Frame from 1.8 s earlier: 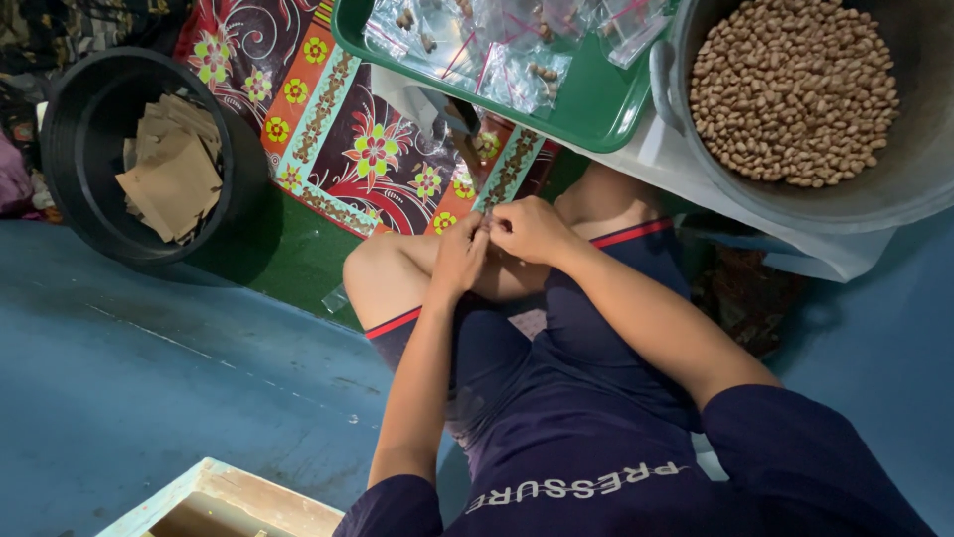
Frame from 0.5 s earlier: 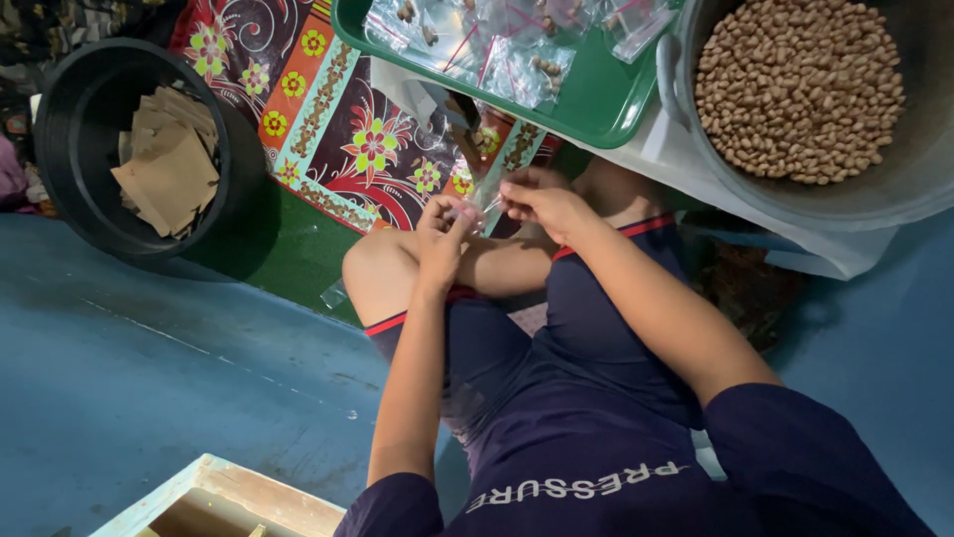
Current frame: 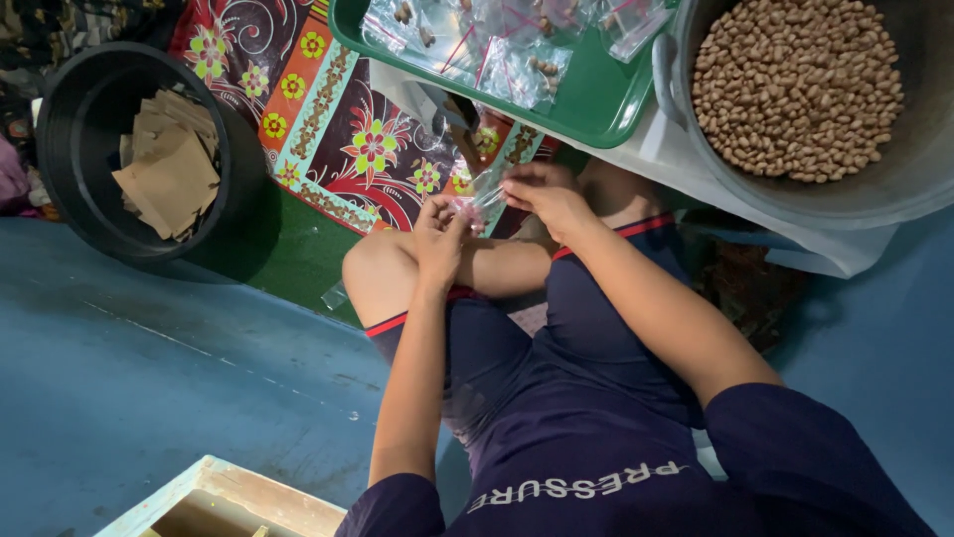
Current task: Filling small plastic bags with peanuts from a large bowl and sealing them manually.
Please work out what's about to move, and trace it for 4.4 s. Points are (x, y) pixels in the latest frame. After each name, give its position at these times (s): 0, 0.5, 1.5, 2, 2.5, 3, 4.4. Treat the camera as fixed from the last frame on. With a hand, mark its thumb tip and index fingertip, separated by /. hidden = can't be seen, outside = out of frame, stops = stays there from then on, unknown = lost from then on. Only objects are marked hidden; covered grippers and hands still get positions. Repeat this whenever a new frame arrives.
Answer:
small clear zip bag: (522, 70) (522, 70) (522, 70) (522, 70) (522, 70) (522, 67) (478, 214)
left hand: (467, 208)/(458, 201) (457, 203)/(451, 197) (512, 242)/(510, 235) (513, 241)/(509, 233) (513, 242)/(510, 235) (509, 248)/(508, 241) (472, 215)/(469, 213)

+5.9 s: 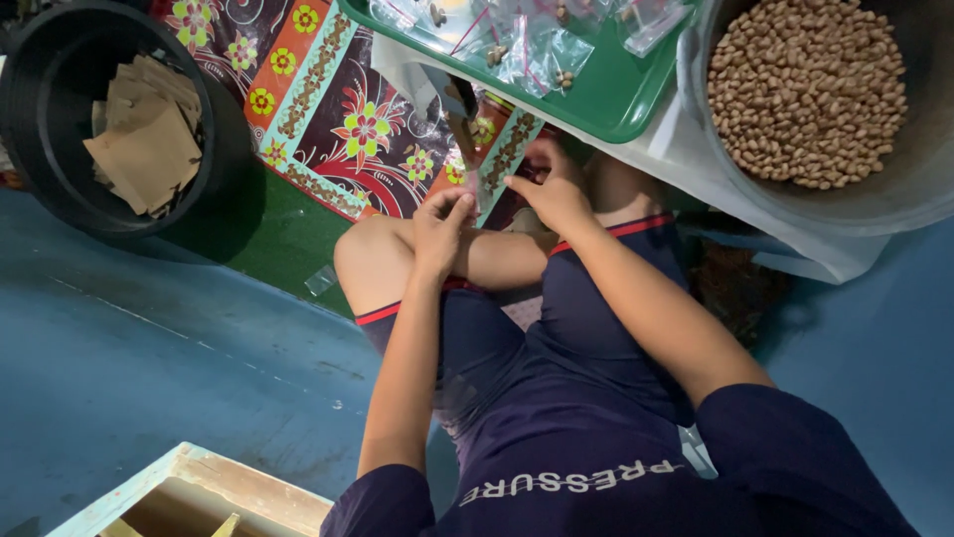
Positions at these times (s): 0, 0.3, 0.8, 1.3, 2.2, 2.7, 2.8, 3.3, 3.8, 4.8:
small clear zip bag: (473, 189) (487, 207) (483, 193) (487, 205) (485, 194) (486, 190) (486, 190) (489, 181) (491, 209) (747, 44)
left hand: (470, 196)/(471, 192) (491, 211)/(484, 206) (491, 211)/(484, 206) (483, 212)/(482, 214) (475, 202)/(464, 191) (472, 201)/(454, 200) (474, 201)/(458, 202) (481, 200)/(474, 193) (458, 183)/(457, 179) (511, 229)/(506, 222)
right hand: (505, 177)/(525, 148) (491, 209)/(494, 200) (496, 203)/(494, 196) (492, 218)/(504, 208) (506, 177)/(504, 160) (507, 171)/(507, 162) (509, 171)/(509, 162) (510, 165)/(510, 156) (522, 199)/(522, 184) (855, 20)/outside

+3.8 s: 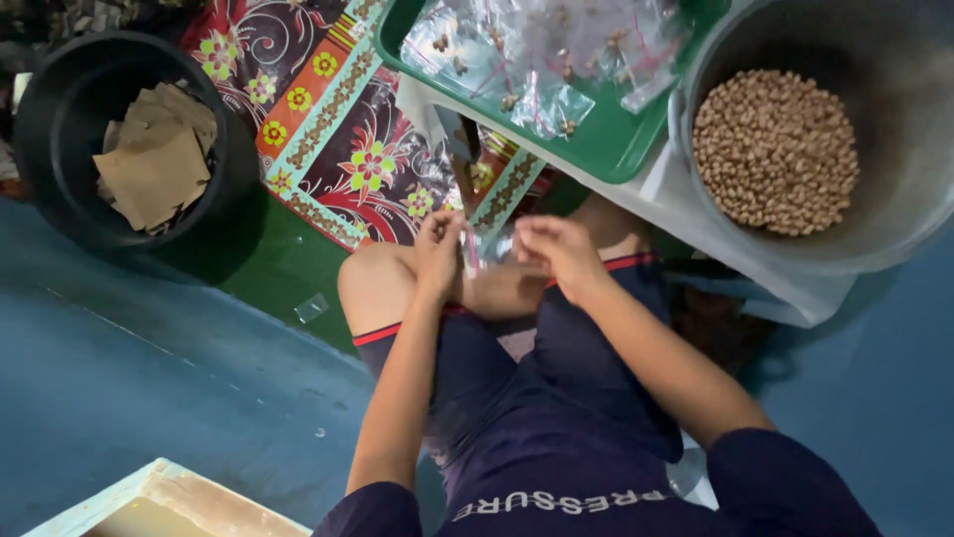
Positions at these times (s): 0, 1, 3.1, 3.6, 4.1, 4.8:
small clear zip bag: (487, 246) (731, 111) hidden hidden hidden hidden
small clear zip bag: (563, 110) (563, 110) (563, 110) (563, 110) (554, 97) (537, 117)
left hand: (460, 219)/(459, 215) (508, 263)/(503, 257) (514, 265)/(508, 257) (512, 262)/(504, 256) (511, 262)/(503, 254) (515, 260)/(511, 253)
right hand: (521, 234)/(521, 221) (804, 91)/(826, 61) unknown

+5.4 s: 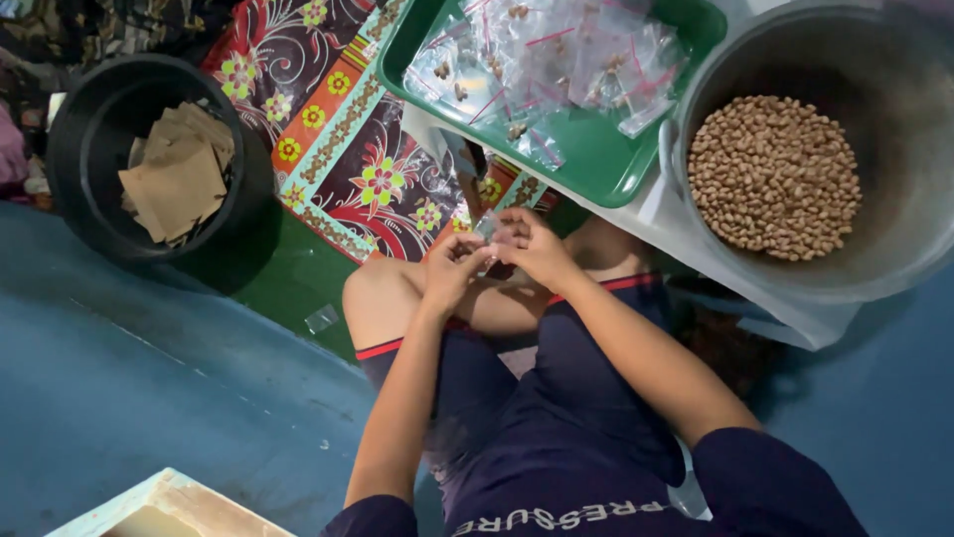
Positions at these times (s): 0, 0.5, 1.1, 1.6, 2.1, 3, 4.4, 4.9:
small clear zip bag: (489, 234) (484, 241) (492, 253) (491, 250) (493, 256) (496, 242) (840, 159) hidden
left hand: (489, 252)/(481, 241) (498, 256)/(481, 228) (489, 253)/(487, 248) (503, 265)/(495, 259) (491, 265)/(487, 263) (482, 249)/(470, 243) (500, 275)/(516, 258) (520, 285)/(526, 276)
right hand: (495, 248)/(502, 215) (505, 235)/(503, 228) (497, 252)/(502, 246) (496, 253)/(493, 246) (504, 255)/(507, 256) (512, 231)/(518, 224) (898, 148)/(915, 136) unknown

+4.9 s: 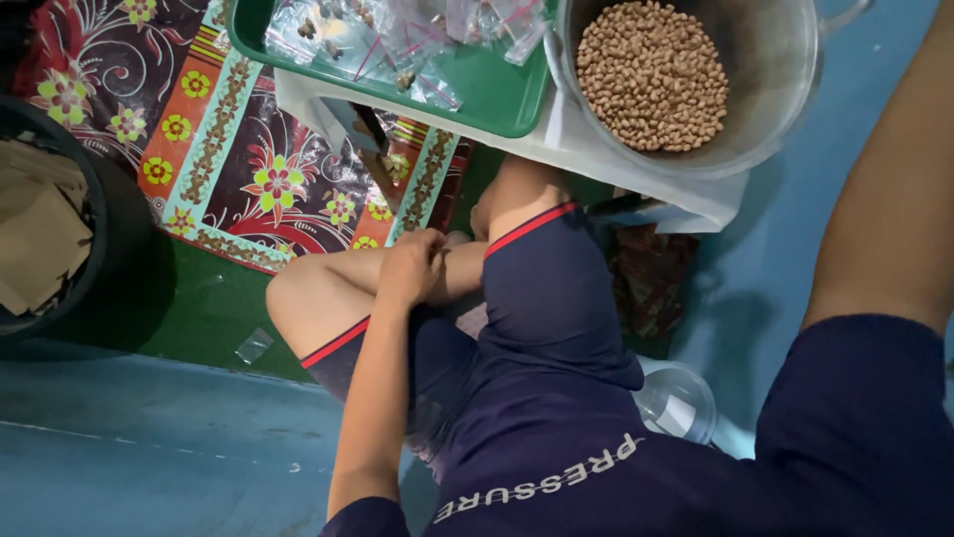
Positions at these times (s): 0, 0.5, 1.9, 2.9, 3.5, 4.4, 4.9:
small clear zip bag: (429, 88) (429, 88) hidden (414, 243) (413, 232) (411, 248) (418, 246)
left hand: (441, 254)/(444, 243) (438, 251)/(440, 240) (463, 259)/(440, 246) (419, 236)/(413, 231) (408, 234)/(407, 230) (422, 244)/(414, 240) (427, 249)/(418, 244)

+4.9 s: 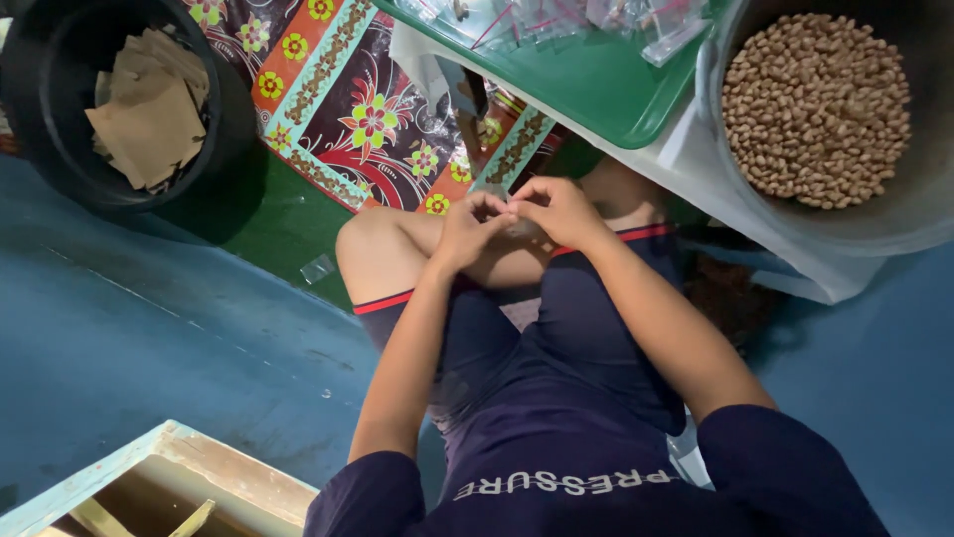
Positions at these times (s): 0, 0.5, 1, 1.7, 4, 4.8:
small clear zip bag: (511, 216) (510, 213) (508, 210) (505, 198) hidden hidden
left hand: (515, 220)/(507, 213) (510, 210)/(508, 217) (500, 214)/(499, 205) (494, 203)/(483, 192) (494, 188)/(492, 189) (492, 191)/(492, 191)
right hand: (516, 213)/(516, 208) (516, 214)/(519, 207) (519, 217)/(525, 212) (523, 187)/(520, 180) unknown

